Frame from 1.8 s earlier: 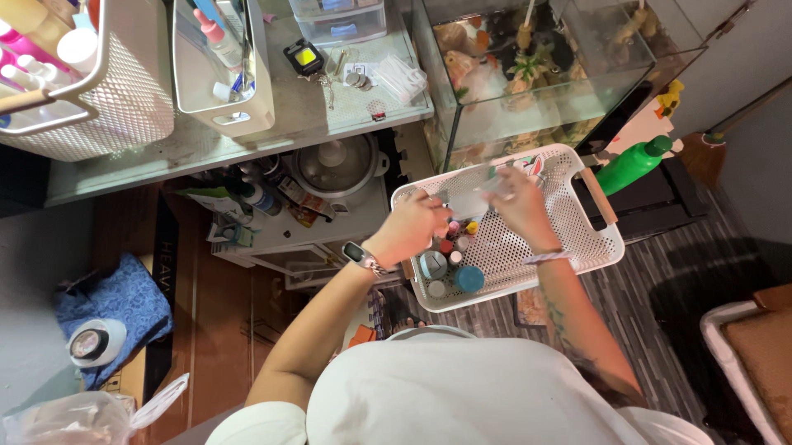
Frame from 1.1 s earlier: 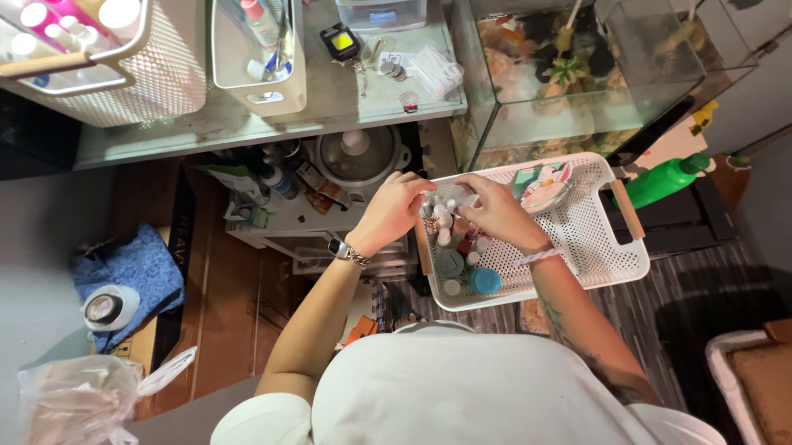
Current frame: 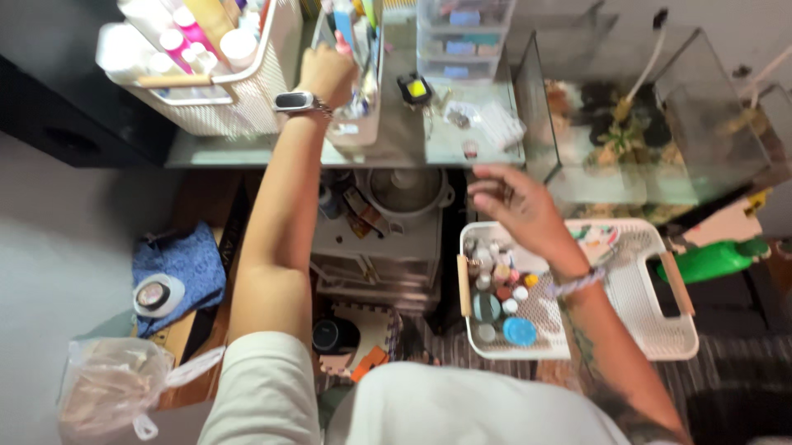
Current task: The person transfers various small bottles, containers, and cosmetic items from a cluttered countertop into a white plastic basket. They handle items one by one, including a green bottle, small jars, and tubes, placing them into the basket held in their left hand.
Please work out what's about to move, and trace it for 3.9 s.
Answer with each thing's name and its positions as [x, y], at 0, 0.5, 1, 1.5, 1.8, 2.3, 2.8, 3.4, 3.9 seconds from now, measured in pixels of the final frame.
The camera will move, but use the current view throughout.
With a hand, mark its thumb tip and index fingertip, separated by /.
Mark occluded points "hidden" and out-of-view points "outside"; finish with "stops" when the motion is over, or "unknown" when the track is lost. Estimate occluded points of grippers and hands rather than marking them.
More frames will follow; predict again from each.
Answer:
pink-capped lotion bottle: [348, 68] [348, 68] [348, 68] [348, 68] [348, 68] [348, 68] [348, 68] [355, 37] [527, 150]
clear bottle with white cap: [374, 122] [405, 129] [436, 136] [541, 254] [528, 262] stops
left hand: [341, 78]/[346, 75] [335, 85]/[342, 84] [425, 147]/[431, 123] [505, 239]/[525, 213] [498, 249]/[513, 232] [474, 225]/[485, 212] [327, 45]/[330, 29] [335, 9]/[338, 13] [487, 108]/[497, 95]
right hand: [478, 200]/[475, 170] [487, 202]/[483, 175] [460, 191]/[458, 166] [535, 247]/[540, 232] [525, 259]/[536, 246] [505, 207]/[508, 202] [464, 181]/[459, 163] [522, 186]/[519, 166] [526, 189]/[538, 139]

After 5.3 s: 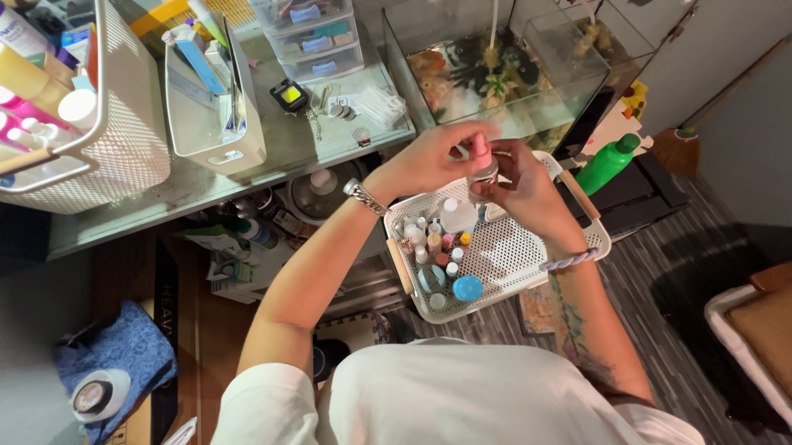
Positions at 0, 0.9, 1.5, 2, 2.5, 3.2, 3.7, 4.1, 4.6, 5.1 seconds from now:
pink-capped lotion bottle: [481, 168] [472, 193] [635, 199] [638, 193] [599, 184] stops
clear pinkish plastic tube: hidden hidden hidden hidden hidden hidden [300, 80] [414, 202] hidden hidden
left hand: [489, 168]/[493, 136] [474, 179]/[479, 169] [560, 189]/[556, 183] [556, 198]/[551, 193] [400, 132]/[404, 127] [191, 94]/[180, 83] [268, 93]/[273, 73] [406, 205]/[417, 182] [400, 200]/[406, 185] [166, 70]/[176, 64]
right hand: [476, 187]/[483, 150] [483, 203]/[469, 162] [627, 201]/[641, 191] [617, 198]/[636, 191] [416, 149]/[404, 105] [415, 135]/[410, 94] [434, 148]/[429, 113] [451, 176]/[450, 143] [430, 183]/[422, 148] [333, 141]/[318, 114]

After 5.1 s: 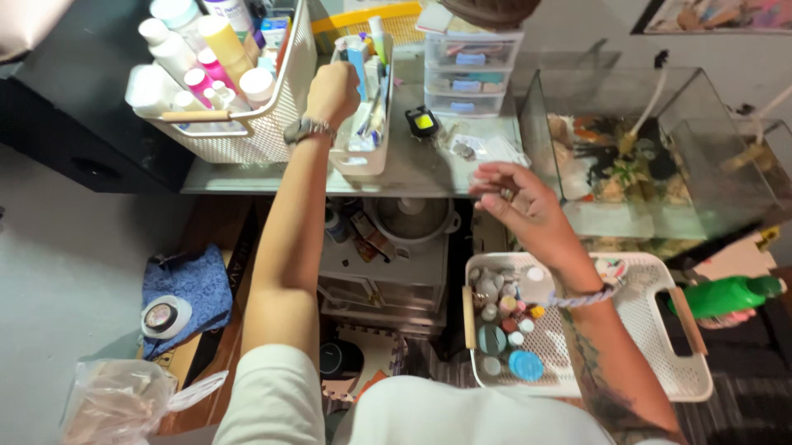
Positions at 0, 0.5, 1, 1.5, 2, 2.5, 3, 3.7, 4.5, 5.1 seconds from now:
metal nail nipper: hidden hidden [407, 107] [538, 227] [510, 268] [502, 271] [505, 275] stops
left hand: [350, 81]/[359, 79] [365, 95]/[366, 95] [413, 116]/[410, 97] [538, 235]/[529, 216] [494, 266]/[498, 254] [486, 273]/[488, 260] [490, 281]/[493, 268] [496, 288]/[500, 273] stops
right hand: [487, 200]/[481, 170] [495, 193]/[493, 164] [489, 196]/[487, 166] [556, 232]/[554, 219] [532, 282]/[536, 273] [523, 281]/[531, 271] [536, 300]/[539, 290] [536, 314]/[540, 309] [553, 310]/[556, 302] [515, 324]/[507, 311]

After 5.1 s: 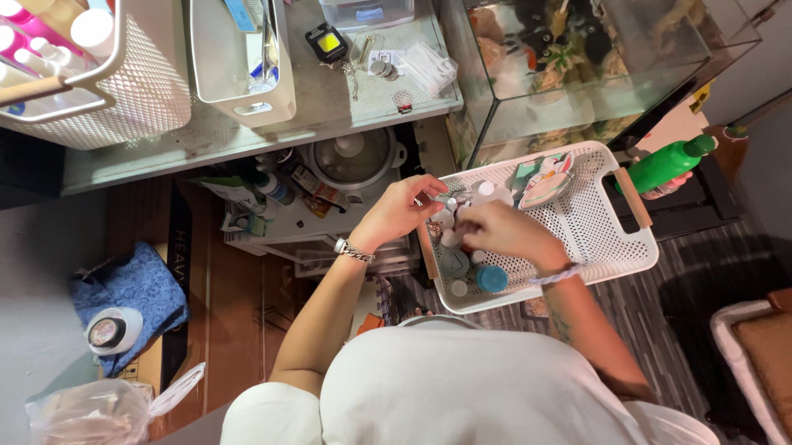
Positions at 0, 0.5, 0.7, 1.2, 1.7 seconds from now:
small white-capped nail polish bottle: [450, 236] [442, 218] [435, 205] stops
left hand: [441, 206]/[443, 191] [438, 207]/[438, 192] [409, 165]/[410, 147] [254, 16]/[252, 11] [231, 1]/outside
right hand: [467, 238]/[458, 229] [453, 227]/[444, 218] [424, 168]/[416, 150] [395, 120]/[384, 102] [440, 72]/[433, 55]

